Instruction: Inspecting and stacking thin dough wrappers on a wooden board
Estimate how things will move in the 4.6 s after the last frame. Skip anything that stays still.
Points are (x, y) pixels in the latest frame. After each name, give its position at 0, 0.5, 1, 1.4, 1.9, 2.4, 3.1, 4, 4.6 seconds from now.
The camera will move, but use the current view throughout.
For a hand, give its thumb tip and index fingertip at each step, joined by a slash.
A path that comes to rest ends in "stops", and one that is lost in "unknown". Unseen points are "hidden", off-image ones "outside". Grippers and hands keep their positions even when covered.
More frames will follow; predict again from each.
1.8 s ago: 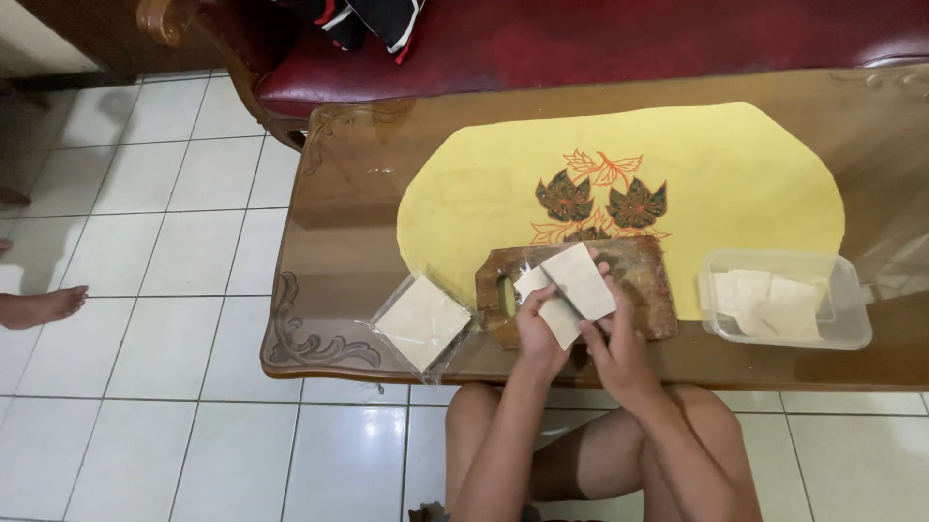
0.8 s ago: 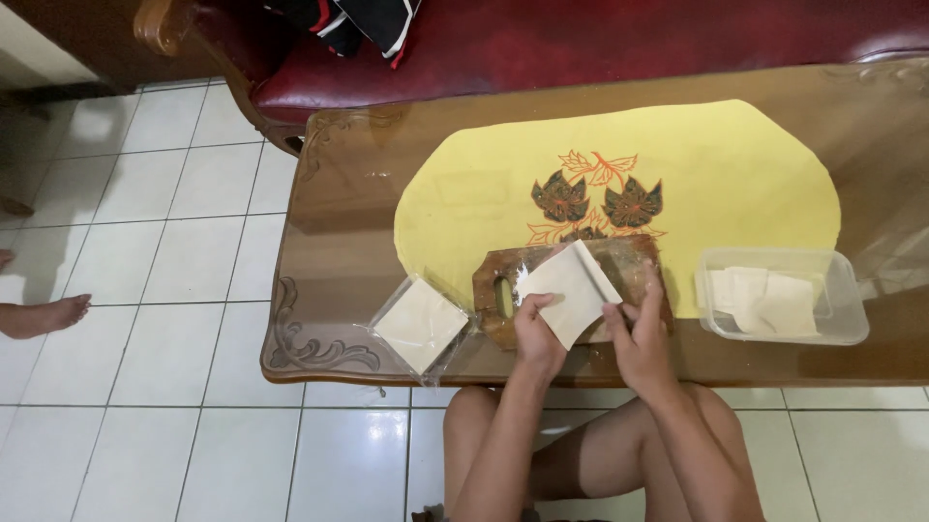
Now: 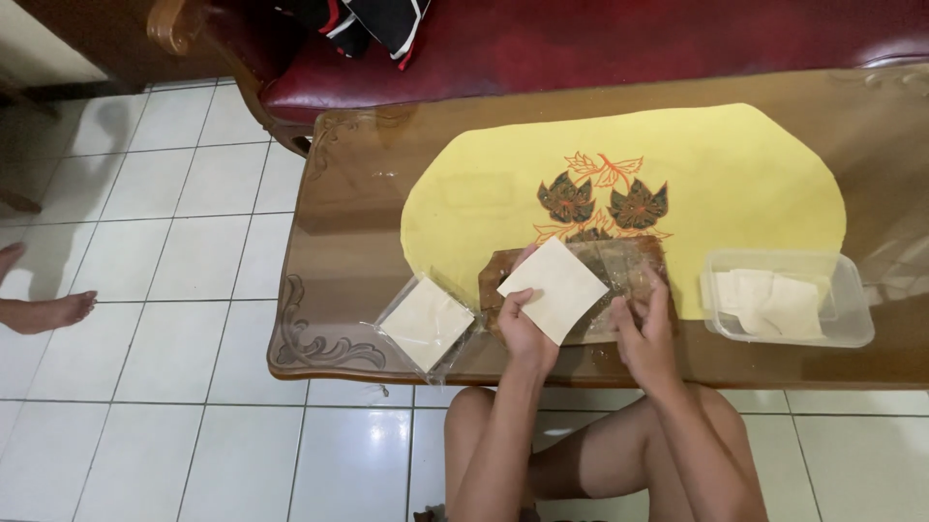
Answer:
stack of square dough wrappers: (553, 290) (607, 293) (593, 311) (554, 290) (557, 294) (562, 298) (562, 300) (565, 297) (554, 291)
black-handled knife: (629, 300) (686, 285) (673, 291) (583, 319) (597, 310) (599, 315) (611, 306) (593, 323) (571, 327)
left hand: (520, 276)/(532, 254) (571, 309)/(586, 273) (575, 312)/(591, 302) (551, 308)/(550, 277) (553, 304)/(559, 272) (553, 307)/(571, 277) (552, 303)/(562, 285) (548, 296)/(558, 282) (542, 284)/(560, 277)
right hand: (620, 300)/(642, 269) (643, 287)/(678, 265) (629, 297)/(654, 269) (581, 328)/(604, 297) (591, 306)/(623, 279) (596, 306)/(630, 268) (620, 314)/(640, 277) (597, 333)/(620, 283) (574, 340)/(610, 286)

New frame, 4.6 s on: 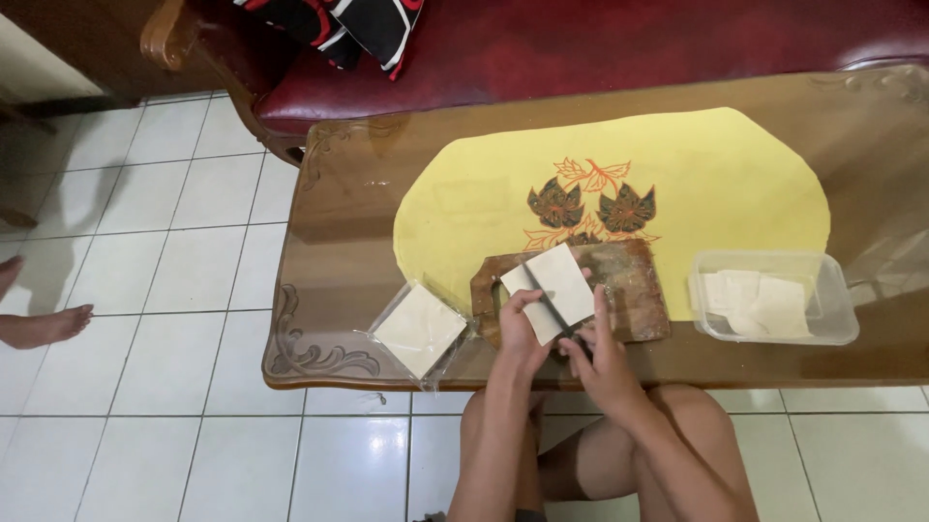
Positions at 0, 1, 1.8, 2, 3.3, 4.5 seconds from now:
black-handled knife: (566, 328) (596, 313) (595, 314) (579, 322) (602, 312) (585, 323)
right hand: (568, 341)/(604, 288) (597, 319)/(629, 278) (593, 319)/(622, 281) (578, 322)/(605, 278) (601, 316)/(623, 282) (588, 326)/(593, 295)

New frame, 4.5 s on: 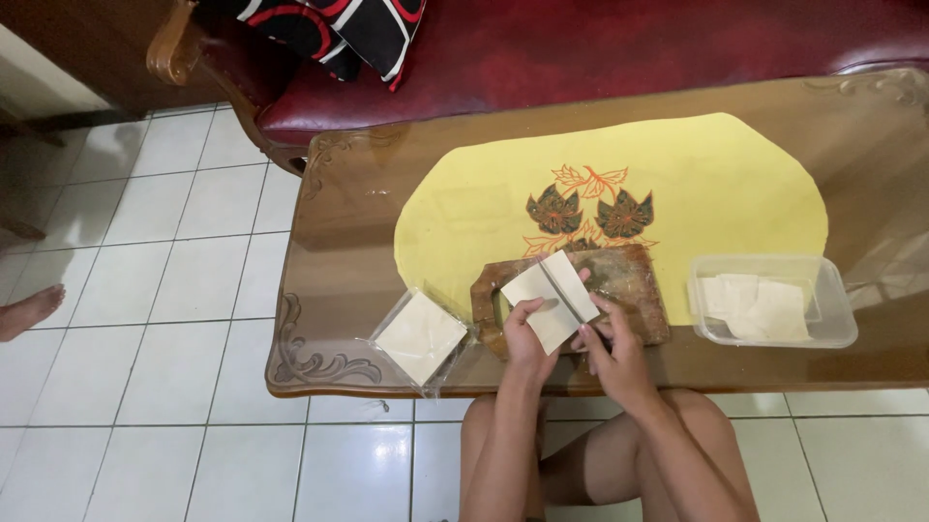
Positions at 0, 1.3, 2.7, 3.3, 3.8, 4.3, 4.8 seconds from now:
black-handled knife: (584, 325) (601, 315) (577, 325) (597, 315) (587, 319) (609, 306) (586, 322)
left hand: (542, 295)/(556, 273) (538, 294)/(548, 277) (534, 296)/(545, 251) (534, 294)/(540, 251) (534, 299)/(537, 279) stops
right hand: (586, 329)/(591, 298) (602, 315)/(618, 284) (579, 328)/(593, 294) (598, 318)/(617, 286) (585, 318)/(599, 288) (608, 306)/(625, 277) (596, 322)/(617, 280)

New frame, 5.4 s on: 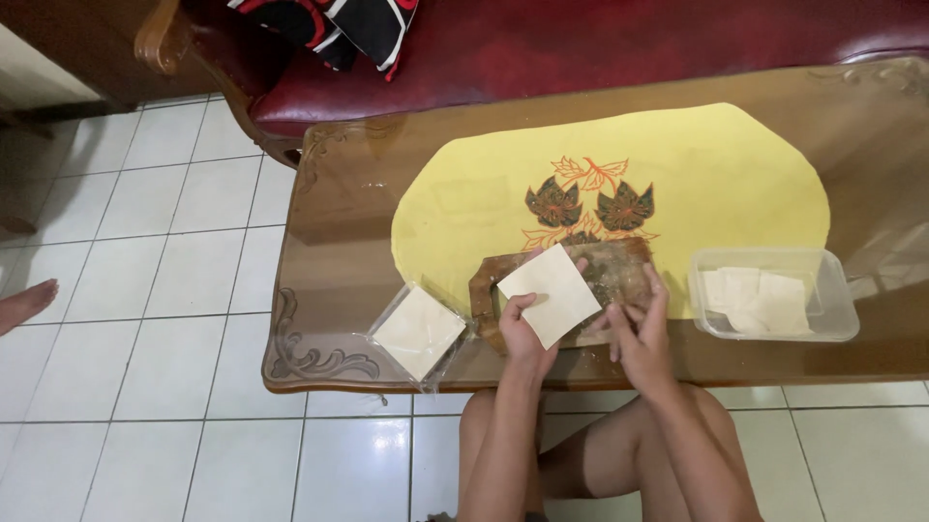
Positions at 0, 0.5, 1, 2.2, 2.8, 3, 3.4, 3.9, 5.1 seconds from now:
stack of square dough wrappers: (549, 296) (567, 291) (576, 312) (572, 297) (558, 293) stops
black-handled knife: (629, 309) (633, 291) (647, 285) (651, 291) (577, 325) (587, 322) (587, 320) (594, 309) (594, 315)
left hand: (529, 279)/(539, 256) (535, 287)/(548, 268) (563, 296)/(593, 270) (550, 294)/(566, 281) (550, 284)/(560, 267) (550, 287)/(563, 273) (546, 293)/(560, 281) (548, 288)/(562, 275) (541, 297)/(559, 280)
right hand: (613, 305)/(644, 266) (606, 303)/(648, 274) (617, 299)/(665, 267) (623, 309)/(670, 281) (579, 328)/(605, 287) (585, 316)/(618, 269) (584, 316)/(615, 277) (594, 312)/(630, 271) (587, 311)/(612, 272)

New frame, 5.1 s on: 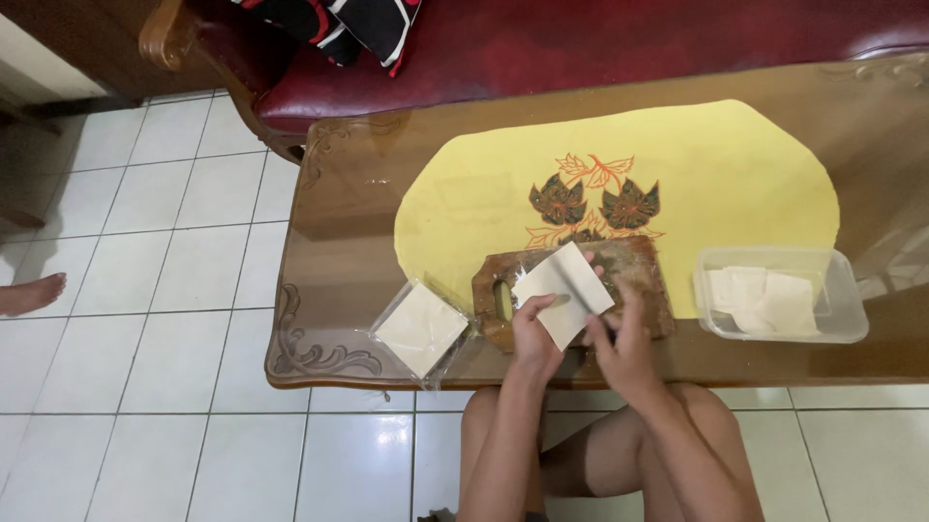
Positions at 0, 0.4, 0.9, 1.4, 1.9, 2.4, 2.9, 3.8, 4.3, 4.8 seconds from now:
stack of square dough wrappers: (562, 294) (561, 293) (559, 295) (559, 296) (557, 294) (558, 290) (591, 295) (553, 291) stops
black-handled knife: (597, 316) (588, 318) (602, 309) (600, 315) (592, 316) (609, 296) (671, 279) (573, 323) (596, 309) (599, 314)
right hand: (590, 312)/(615, 273) (585, 317)/(606, 281) (598, 309)/(623, 273) (597, 314)/(619, 278) (589, 313)/(611, 273) (587, 315)/(625, 278) (632, 294)/(681, 273) (577, 326)/(603, 279) (593, 306)/(625, 266) (594, 307)/(625, 266)

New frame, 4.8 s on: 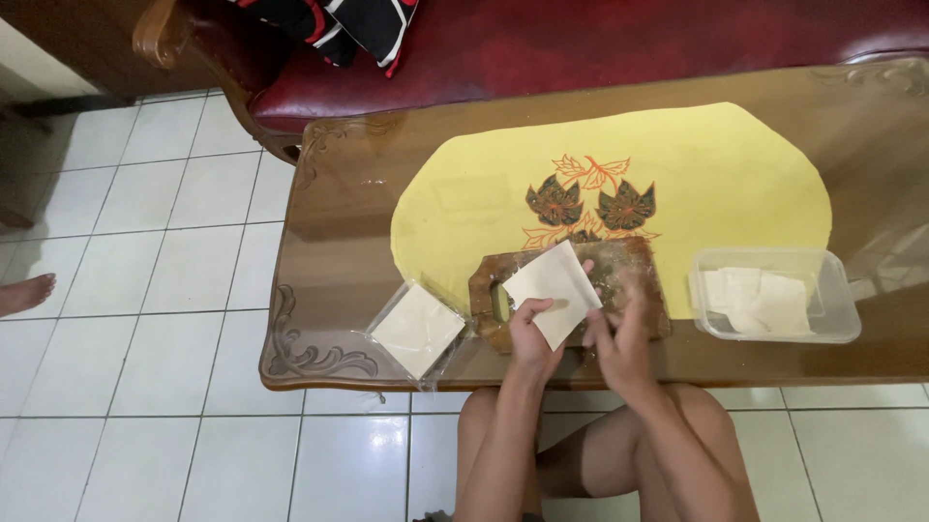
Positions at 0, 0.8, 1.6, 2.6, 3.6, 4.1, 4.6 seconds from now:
stack of square dough wrappers: (552, 293) (576, 292) (577, 310) (552, 299) (550, 296) (547, 295) (580, 292)
black-handled knife: (598, 313) (643, 293) (676, 282) (593, 309) (597, 312) (631, 305) (655, 285)
left hand: (546, 291)/(561, 272) (546, 298)/(558, 274) (564, 288)/(582, 290) (548, 291)/(561, 282) (540, 299)/(547, 283) (535, 292)/(540, 276) (550, 297)/(560, 273)
right hand: (593, 306)/(624, 265) (609, 304)/(648, 280) (631, 294)/(665, 278) (590, 306)/(617, 296) (591, 307)/(618, 269) (618, 302)/(645, 274) (619, 298)/(669, 278)

